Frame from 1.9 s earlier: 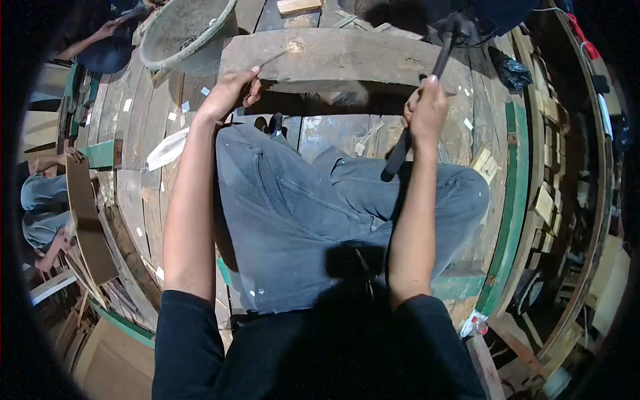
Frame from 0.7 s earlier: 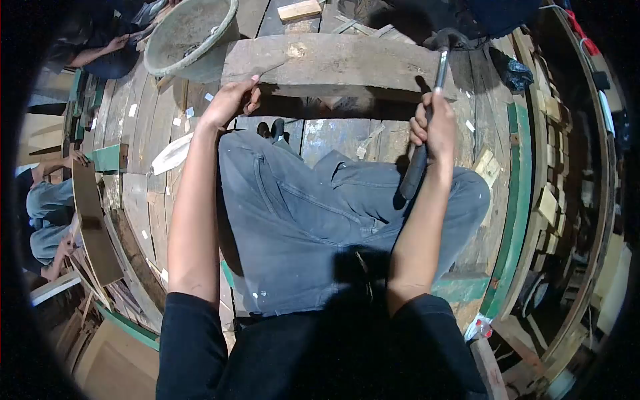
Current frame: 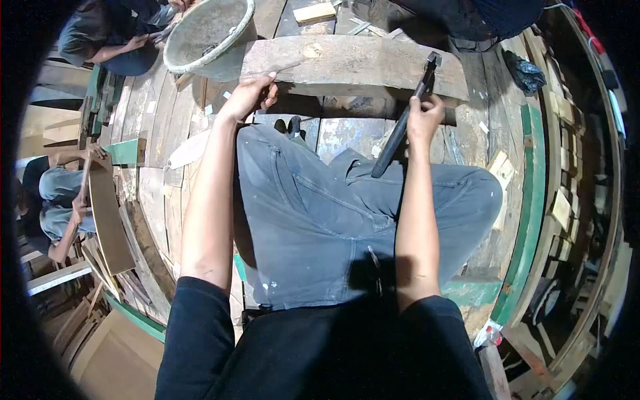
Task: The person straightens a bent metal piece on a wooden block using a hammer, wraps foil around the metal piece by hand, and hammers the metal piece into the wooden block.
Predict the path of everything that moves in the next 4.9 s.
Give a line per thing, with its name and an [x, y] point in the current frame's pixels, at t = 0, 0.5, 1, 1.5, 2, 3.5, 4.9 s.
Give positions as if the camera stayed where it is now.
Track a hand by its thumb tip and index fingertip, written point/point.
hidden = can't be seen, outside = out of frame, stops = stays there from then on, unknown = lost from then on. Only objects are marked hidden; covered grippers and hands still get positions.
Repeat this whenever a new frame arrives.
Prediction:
black claw hammer: [413, 104] [400, 101] [401, 103] [394, 103] [389, 100] [382, 105] [382, 105]
thin bent metal piece: [286, 68] [263, 53] [261, 45] [268, 46] [259, 49] [263, 58] [271, 67]
left hand: [275, 73]/[272, 95] [254, 61]/[259, 84] [247, 54]/[257, 80] [256, 53]/[263, 79] [252, 58]/[263, 82] [258, 65]/[268, 86] [262, 72]/[269, 88]
right hand: [413, 98]/[431, 96] [394, 99]/[406, 98] [383, 98]/[382, 99] [372, 100]/[373, 99] [406, 85]/[413, 86] [314, 55]/[317, 49] [396, 133]/[397, 133]

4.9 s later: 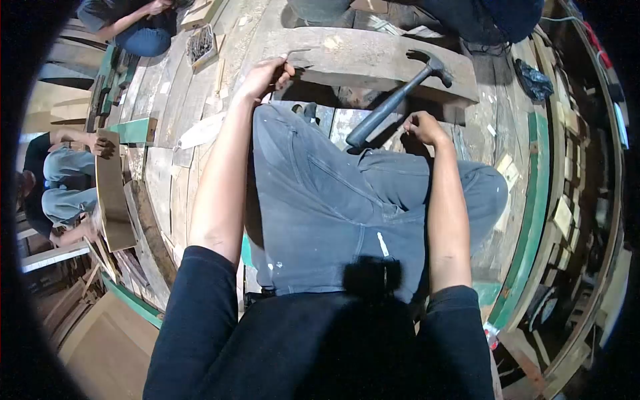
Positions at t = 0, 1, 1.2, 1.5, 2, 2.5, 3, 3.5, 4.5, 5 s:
black claw hammer: [398, 97] [398, 97] [398, 97] [398, 97] [398, 97] [408, 99] [440, 104] [412, 102] [400, 87] [405, 105]
thin bent metal piece: [294, 52] [288, 51] [292, 51] [293, 50] [313, 56] [376, 56] [368, 53] stops
left hand: [285, 56]/[290, 72] [283, 54]/[290, 73] [287, 54]/[293, 73] [286, 53]/[292, 73] [306, 62]/[303, 79] [366, 56]/[363, 50] [358, 61]/[354, 54] stops
right hand: [408, 127]/[408, 127] [401, 134]/[403, 129] [421, 115]/[418, 93] [400, 191]/[383, 177] [389, 123]/[392, 124] [387, 123]/[378, 115] [436, 122]/[416, 117] [403, 127]/[397, 132] [396, 116]/[391, 129] [401, 128]/[396, 138]

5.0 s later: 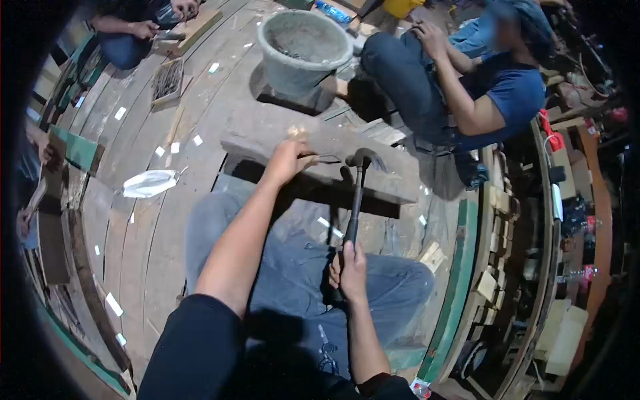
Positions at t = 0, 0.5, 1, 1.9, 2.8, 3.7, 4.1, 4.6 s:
black claw hammer: [354, 218] [349, 214] [371, 213] [350, 213] [365, 214] [358, 212] [356, 211] [336, 207]
thin bent metal piece: [327, 156] [326, 158] [326, 158] [327, 159] [328, 159] [330, 157] [331, 135] [300, 159]
left hand: [317, 161]/[314, 152] [317, 162]/[315, 154] [316, 161]/[314, 153] [319, 162]/[316, 154] [317, 162]/[315, 154] [319, 163]/[316, 155] [317, 139]/[317, 143] [302, 160]/[305, 157]
right hand: [348, 241]/[341, 248] [345, 237]/[340, 245] [363, 236]/[353, 243] [346, 239]/[341, 243] [352, 242]/[347, 243] [352, 228]/[346, 230] [340, 229]/[348, 224] [325, 236]/[340, 221]

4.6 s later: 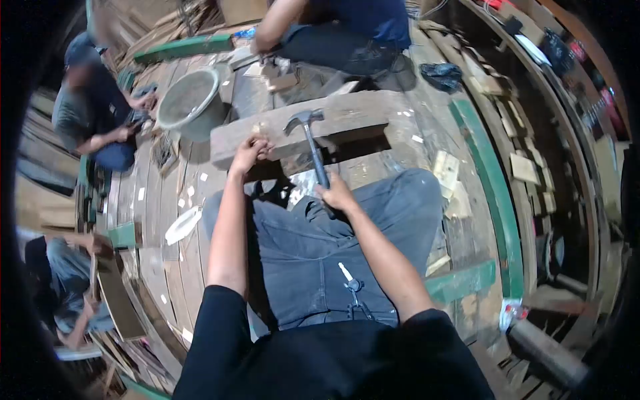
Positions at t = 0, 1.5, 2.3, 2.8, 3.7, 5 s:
black claw hammer: [318, 163] [304, 113] [309, 212] [307, 214] [313, 221] [313, 221]
thin bent metal piece: [264, 141] [186, 140] [225, 122] [242, 128] [271, 137] [276, 131]
silvery blue foil scrap: [392, 163] [392, 163] [392, 163] [392, 163] [392, 163] [389, 131]
left hand: [264, 141]/[267, 138] [194, 122]/[200, 130] [247, 114]/[247, 121] [266, 134]/[266, 136] [259, 137]/[260, 134] [278, 128]/[278, 125]
right hand: [316, 187]/[325, 171] [292, 157]/[304, 167] [306, 228]/[314, 224] [308, 231]/[320, 221] [454, 143]/[451, 138] [388, 122]/[391, 126]

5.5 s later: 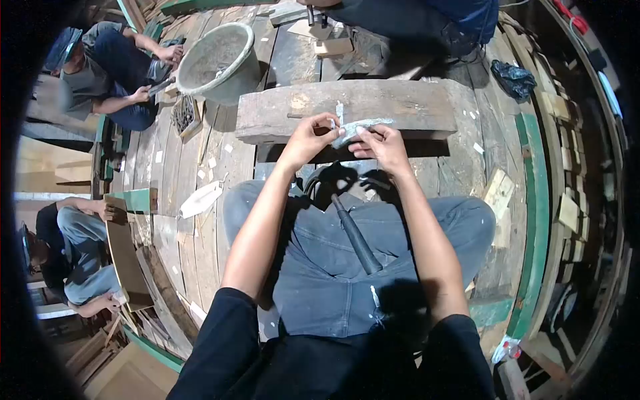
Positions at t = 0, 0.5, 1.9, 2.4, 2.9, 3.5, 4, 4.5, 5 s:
black claw hammer: [348, 223] [348, 225] [346, 218] [346, 218] [341, 217] [330, 211] [353, 183] [371, 158] [377, 156]
thin bent metal piece: [333, 125] [333, 123] [329, 112] [338, 114] [340, 117] [332, 112] stops
silvery blue foil scrap: [355, 128] [345, 120] [348, 121] [355, 122] [354, 116] [349, 109] stops
left hand: [343, 132]/[339, 127] [320, 130]/[328, 115] [342, 112]/[336, 97] [350, 117]/[346, 101] [342, 120]/[336, 111] [332, 120]/[331, 111] [330, 124]/[330, 114] stops
right hand: [359, 130]/[355, 134] [332, 206]/[354, 197] [348, 133]/[361, 110] [356, 126]/[360, 119] [345, 226]/[358, 210] [351, 238]/[359, 214] [377, 225]/[381, 205] [383, 181]/[389, 185] [392, 176]/[398, 182]

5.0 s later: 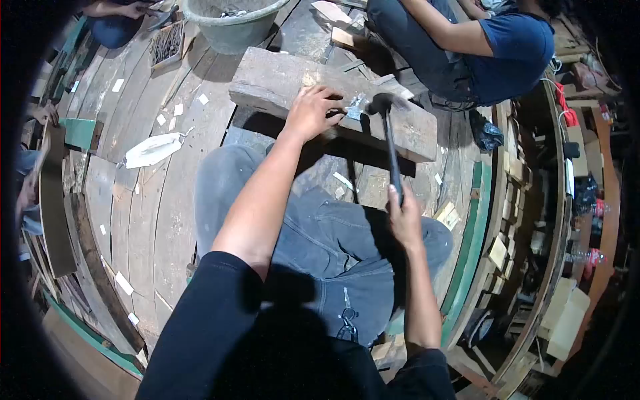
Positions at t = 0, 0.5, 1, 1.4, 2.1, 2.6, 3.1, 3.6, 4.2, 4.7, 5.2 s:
black claw hammer: [394, 168] [401, 171] [380, 177] [407, 163] [399, 143] [410, 143] [397, 152] [378, 169] [402, 168] [401, 151] [398, 161]
left hand: [338, 115]/[340, 108] [340, 116]/[341, 108] [342, 115]/[343, 103] [341, 114]/[339, 106] [341, 115]/[340, 104] [339, 114]/[339, 104] [340, 122]/[339, 109] [335, 128]/[341, 111] [334, 126]/[341, 112] [334, 127]/[342, 112] [347, 126]/[343, 105]
right hand: [391, 188]/[390, 193] [392, 195]/[391, 195] [373, 194]/[375, 197] [393, 183]/[389, 187] [393, 161]/[393, 170] [400, 156]/[397, 166] [390, 172]/[388, 180] [375, 187]/[378, 188] [390, 186]/[389, 189] [389, 167]/[392, 167] [390, 163]/[380, 173]

